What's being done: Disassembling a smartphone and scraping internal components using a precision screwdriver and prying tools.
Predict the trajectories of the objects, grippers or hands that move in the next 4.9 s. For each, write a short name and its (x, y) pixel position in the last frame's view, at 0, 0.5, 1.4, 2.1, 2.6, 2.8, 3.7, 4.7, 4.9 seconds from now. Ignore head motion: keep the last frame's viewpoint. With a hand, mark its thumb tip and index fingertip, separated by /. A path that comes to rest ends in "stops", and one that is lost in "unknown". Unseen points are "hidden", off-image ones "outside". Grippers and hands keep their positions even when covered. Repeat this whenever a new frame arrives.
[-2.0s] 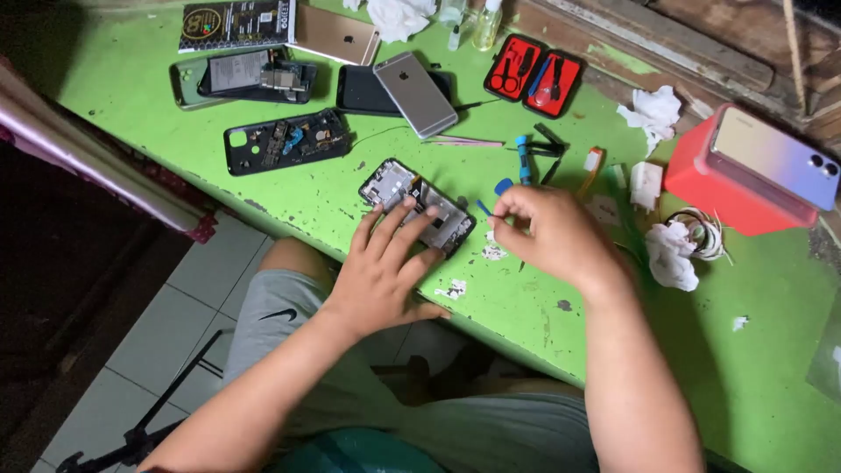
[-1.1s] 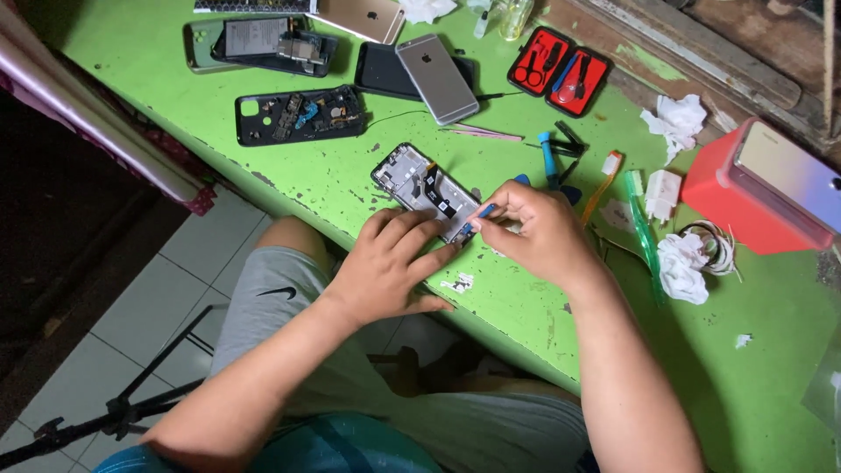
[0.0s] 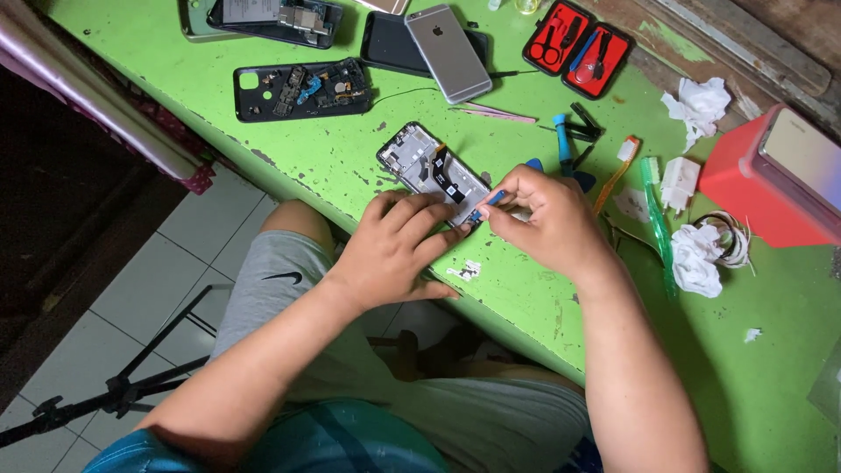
dark blue prying stick: (489, 205) (490, 202) (491, 200) (496, 190) (524, 170) (519, 171) (516, 196) stops
left hand: (467, 304)/(462, 229) (460, 300)/(465, 217) (465, 300)/(455, 220) (461, 302)/(454, 223) (452, 301)/(468, 218) (450, 301)/(468, 217) (456, 299)/(461, 215) (454, 309)/(433, 247) (378, 223)/(380, 188)
right hand: (488, 214)/(491, 202) (490, 213)/(493, 201) (490, 209)/(492, 199) (493, 195)/(498, 185) (527, 179)/(525, 140) (518, 180)/(512, 150) (505, 207)/(487, 208) (461, 219)/(502, 145) (446, 220)/(480, 146)

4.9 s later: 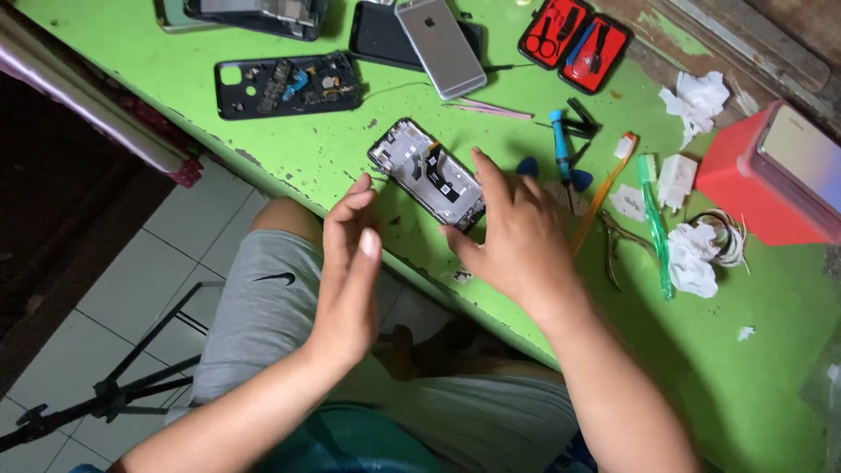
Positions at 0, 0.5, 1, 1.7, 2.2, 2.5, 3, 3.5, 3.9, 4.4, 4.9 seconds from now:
opened smartphone frame with flex cable: (427, 175) (444, 156) (449, 170) (447, 143) stops
light blue precision screwdriver: (560, 142) (560, 142) (565, 144) (573, 198) (542, 213) (545, 206) (543, 204) (517, 198) (517, 195) (524, 194) (527, 188)
left hand: (370, 239)/(372, 198) (391, 195)/(430, 143) (348, 179)/(454, 151) (365, 148)/(465, 117) (362, 151)/(474, 127) (367, 150)/(466, 121) (370, 149)/(465, 121) (409, 136)/(468, 134) (407, 133)/(467, 132) (412, 134)/(471, 131) (412, 131)/(475, 132)
right hand: (442, 228)/(477, 151) (464, 223)/(514, 136) (559, 171)/(579, 154) (533, 199)/(666, 186) (514, 212)/(580, 200) (512, 207)/(580, 194) (512, 208)/(575, 190) (517, 205)/(555, 193) (520, 215)/(555, 184) (530, 208)/(561, 174) (539, 197)/(562, 167)

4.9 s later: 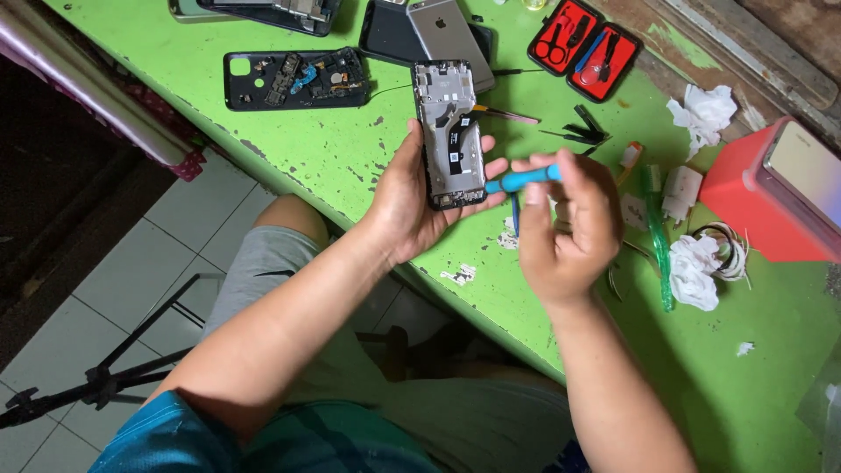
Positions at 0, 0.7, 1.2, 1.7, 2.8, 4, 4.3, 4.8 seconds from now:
opened smartphone frame with flex cable: (449, 134) (447, 134) (448, 134) (448, 135) (445, 132) (470, 126) (484, 127) (487, 121)
light blue precision screwdriver: (526, 179) (521, 181) (532, 178) (527, 178) (525, 175) (655, 242) (654, 254) (655, 256)
left hand: (414, 120)/(477, 125) (414, 121)/(473, 123) (414, 120)/(474, 124) (413, 121)/(474, 123) (413, 120)/(465, 116) (417, 123)/(514, 118) (428, 127)/(534, 126) (425, 136)/(533, 131)
right hand: (536, 188)/(561, 158) (525, 193)/(554, 159) (531, 188)/(574, 153) (528, 188)/(566, 155) (541, 179)/(556, 147) (608, 245)/(710, 223) (607, 248)/(711, 231) (606, 255)/(718, 248)

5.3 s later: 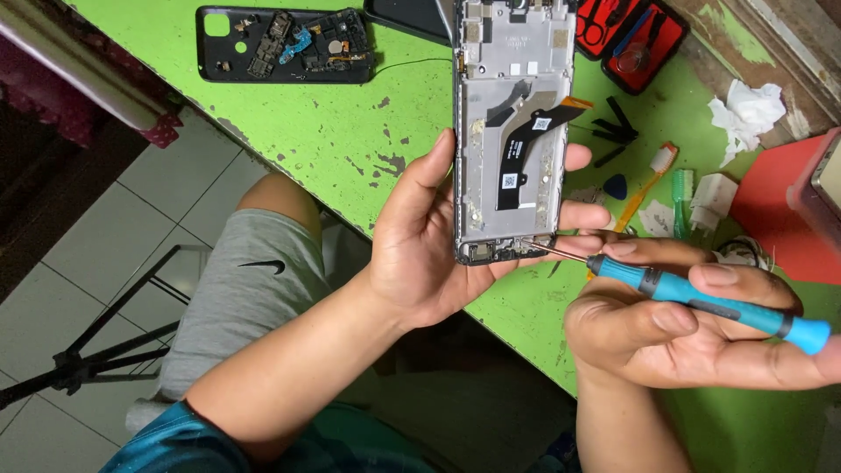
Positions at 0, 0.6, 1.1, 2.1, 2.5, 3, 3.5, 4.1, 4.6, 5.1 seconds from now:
opened smartphone frame with flex cable: (513, 131) (485, 124) (462, 133) (466, 138) (467, 138) (467, 138) (467, 135) (461, 139) (415, 170) (409, 188)
light blue precision screwdriver: (696, 297) (637, 267) (578, 217) (567, 219) (552, 224) (563, 213) (574, 209) (563, 160) (585, 168) (585, 168)
left hand: (448, 139)/(559, 125) (438, 134)/(531, 114) (427, 139)/(500, 126) (432, 144)/(500, 132) (434, 143)/(497, 130) (434, 141)/(496, 129) (436, 139)/(498, 126) (446, 166)/(443, 141) (419, 210)/(362, 110) (386, 227)/(389, 189)
right hand: (647, 293)/(798, 317) (619, 274)/(780, 303) (567, 231)/(658, 215) (557, 233)/(637, 216) (547, 243)/(603, 224) (571, 229)/(621, 198) (564, 226)/(640, 191) (560, 169)/(585, 139) (681, 168)/(685, 162) (584, 145)/(589, 120)

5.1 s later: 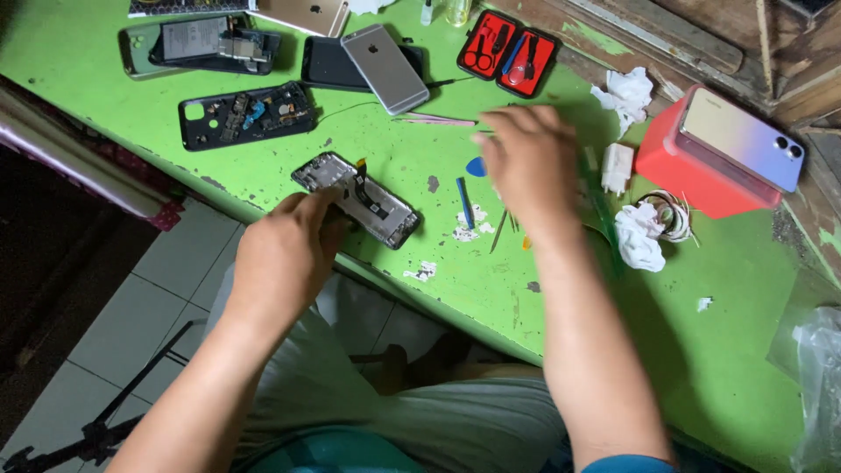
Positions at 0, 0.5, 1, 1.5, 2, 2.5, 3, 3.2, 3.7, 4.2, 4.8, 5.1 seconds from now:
light blue precision screwdriver: (496, 156) (496, 156) (496, 156) (496, 156) (496, 156) (496, 156) (496, 156) (496, 156) (496, 156) (496, 156) (490, 154) (492, 135)
pink tweezers: (440, 120) (432, 132) (440, 217) (424, 223) (423, 224) (423, 225) (421, 227) (421, 227) (421, 226) (484, 205) hidden hidden
left hand: (338, 229)/(335, 199) (310, 209)/(307, 221) (361, 236)/(347, 212) (401, 283)/(388, 230) stops
right hand: (485, 137)/(482, 117) (460, 143)/(448, 131) (456, 227)/(454, 219) (433, 232)/(432, 224) (434, 233)/(438, 230) (435, 231)/(438, 229) (432, 233)/(434, 229) (432, 234)/(435, 232) (433, 232)/(435, 230) (480, 197)/(474, 186) (493, 183)/(508, 154) (473, 160)/(518, 87)

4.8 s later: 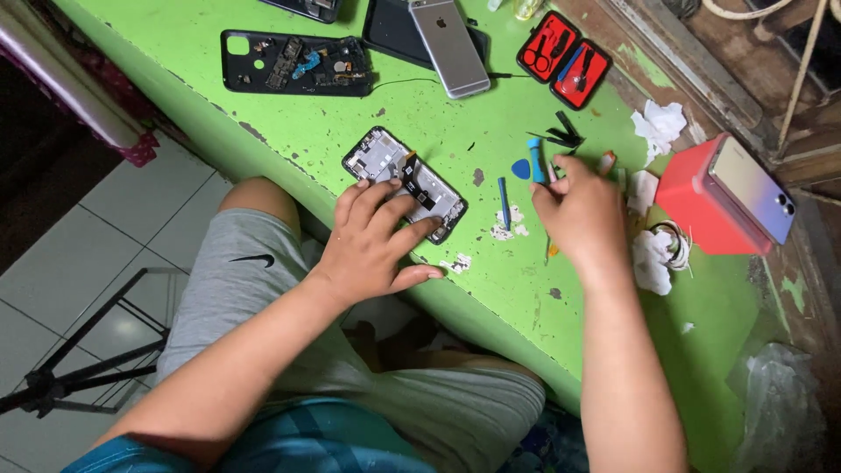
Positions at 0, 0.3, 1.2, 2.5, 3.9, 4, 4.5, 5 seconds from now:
light blue precision screwdriver: (537, 162) (570, 148) (509, 187) (501, 191) (505, 192) (510, 189) (551, 154) (579, 174)
right hand: (535, 190)/(552, 165) (540, 168)/(611, 109) (482, 203)/(531, 165) (495, 201)/(517, 178) (499, 203)/(531, 173) (510, 200)/(530, 171) (523, 181)/(592, 143) (574, 177)/(589, 167)

